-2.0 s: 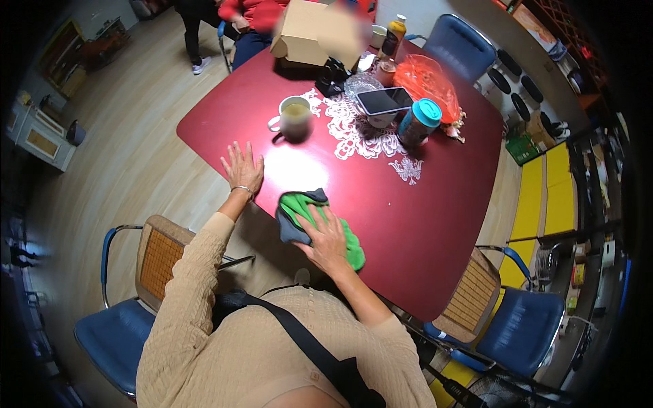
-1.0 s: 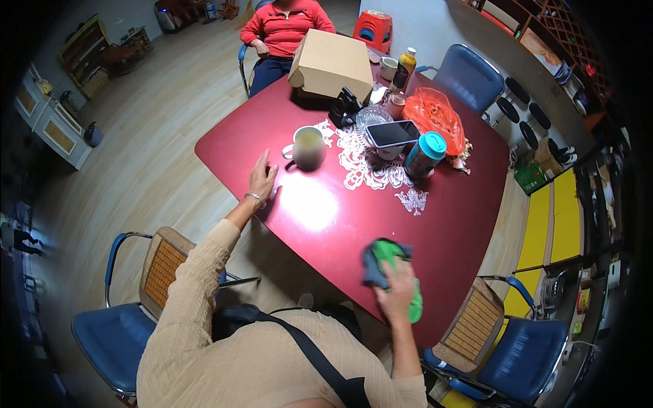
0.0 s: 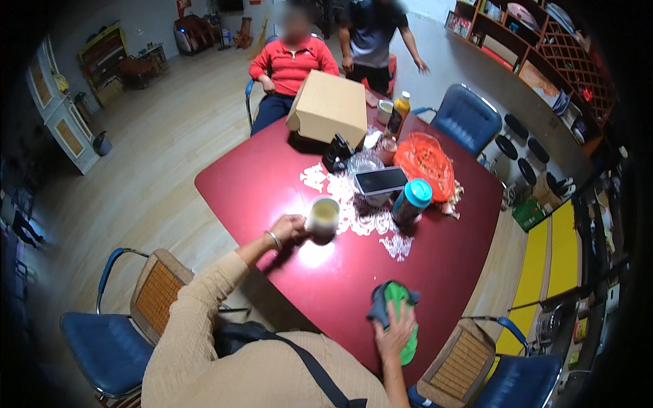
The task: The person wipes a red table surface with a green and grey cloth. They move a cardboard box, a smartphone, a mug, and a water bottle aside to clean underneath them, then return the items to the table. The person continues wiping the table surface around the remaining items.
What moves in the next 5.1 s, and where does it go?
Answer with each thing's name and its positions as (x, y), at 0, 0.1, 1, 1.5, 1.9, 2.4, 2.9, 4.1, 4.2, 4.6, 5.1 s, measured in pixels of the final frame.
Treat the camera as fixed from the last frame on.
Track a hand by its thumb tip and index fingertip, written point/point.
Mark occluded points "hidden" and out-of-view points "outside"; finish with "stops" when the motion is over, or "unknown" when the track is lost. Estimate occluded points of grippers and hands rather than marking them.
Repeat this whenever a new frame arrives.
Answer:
green and grey cloth: (395, 314) (377, 322) (405, 337) (390, 320) (387, 287) (331, 236) (335, 284) (301, 202) (284, 206) (252, 182) (263, 148)
white mug with tea: (323, 219) (341, 226) (416, 245) stops
left hand: (307, 220)/(307, 226) (322, 227)/(320, 233) (399, 243)/(398, 248) (403, 244)/(401, 248) (340, 219)/(340, 217) (235, 168)/(230, 158) (221, 162)/(217, 164) (223, 172)/(222, 169) stops
right hand: (376, 324)/(392, 303) (359, 334)/(373, 312) (386, 344)/(405, 326) (366, 328)/(384, 307) (363, 295)/(380, 273) (310, 246)/(324, 222) (319, 293)/(336, 273) (283, 212)/(294, 190) (267, 220)/(273, 195) (246, 197)/(243, 174) (247, 158)/(255, 140)

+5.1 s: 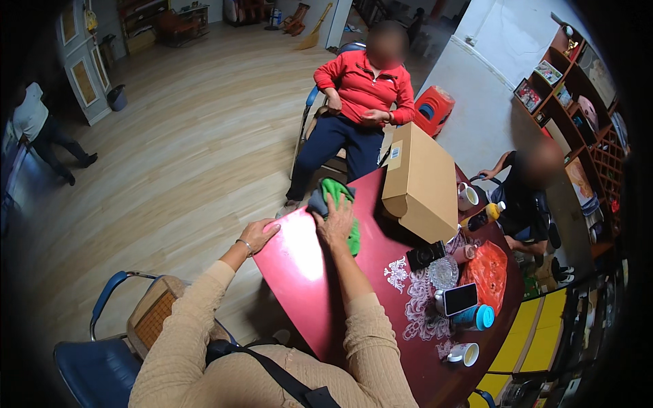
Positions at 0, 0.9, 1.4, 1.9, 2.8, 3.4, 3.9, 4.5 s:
green and grey cloth: (337, 209) (284, 299) (345, 211) (306, 214) (378, 374) (422, 384) (405, 379) (387, 285)
left hand: (278, 227)/(273, 220) (263, 207)/(275, 210) (264, 213)/(269, 213) (255, 214)/(253, 204) (271, 222)/(260, 205) (269, 221)/(260, 206) (275, 226)/(263, 208) (285, 224)/(273, 217)
right hand: (312, 214)/(328, 194) (281, 317)/(267, 298) (330, 216)/(343, 197) (288, 223)/(296, 199) (361, 379)/(380, 366) (410, 376)/(430, 370) (388, 378)/(411, 368) (368, 283)/(390, 270)

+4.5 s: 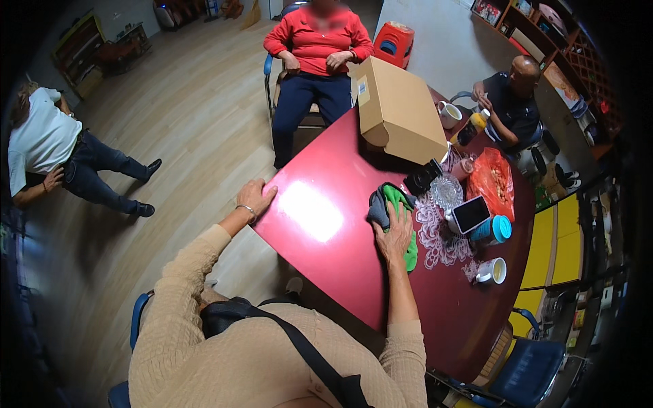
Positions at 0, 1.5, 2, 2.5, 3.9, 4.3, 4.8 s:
green and grey cloth: (394, 219) (341, 166) (335, 169) (342, 196) (353, 206) (346, 204) (340, 206)
left hand: (276, 189)/(263, 187) (281, 191)/(269, 188) (360, 213)/(361, 183) (437, 249)/(443, 222) (461, 318)/(485, 296) (382, 290)/(400, 270) (296, 205)/(297, 183)
right hand: (375, 223)/(392, 203) (322, 178)/(337, 156) (318, 184)/(330, 162) (317, 215)/(329, 190) (328, 215)/(339, 189) (329, 216)/(342, 190) (449, 229)/(455, 224)

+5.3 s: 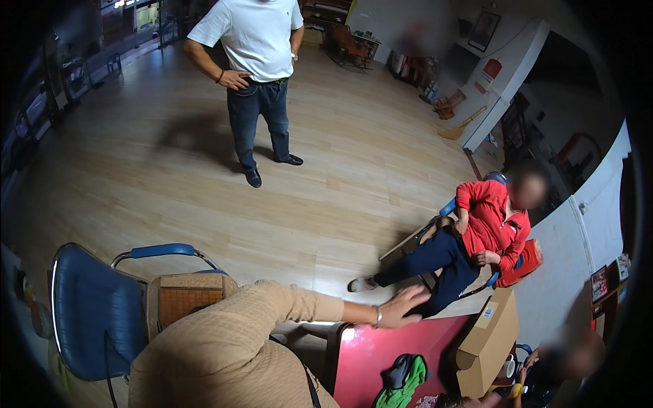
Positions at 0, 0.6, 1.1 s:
green and grey cloth: (402, 381) (402, 385) (358, 407)
left hand: (416, 319)/(427, 295) (363, 333)/(369, 312) (358, 315)/(364, 295)
right hand: (424, 376)/(431, 370) (386, 371)/(404, 362) (330, 392)/(354, 382)

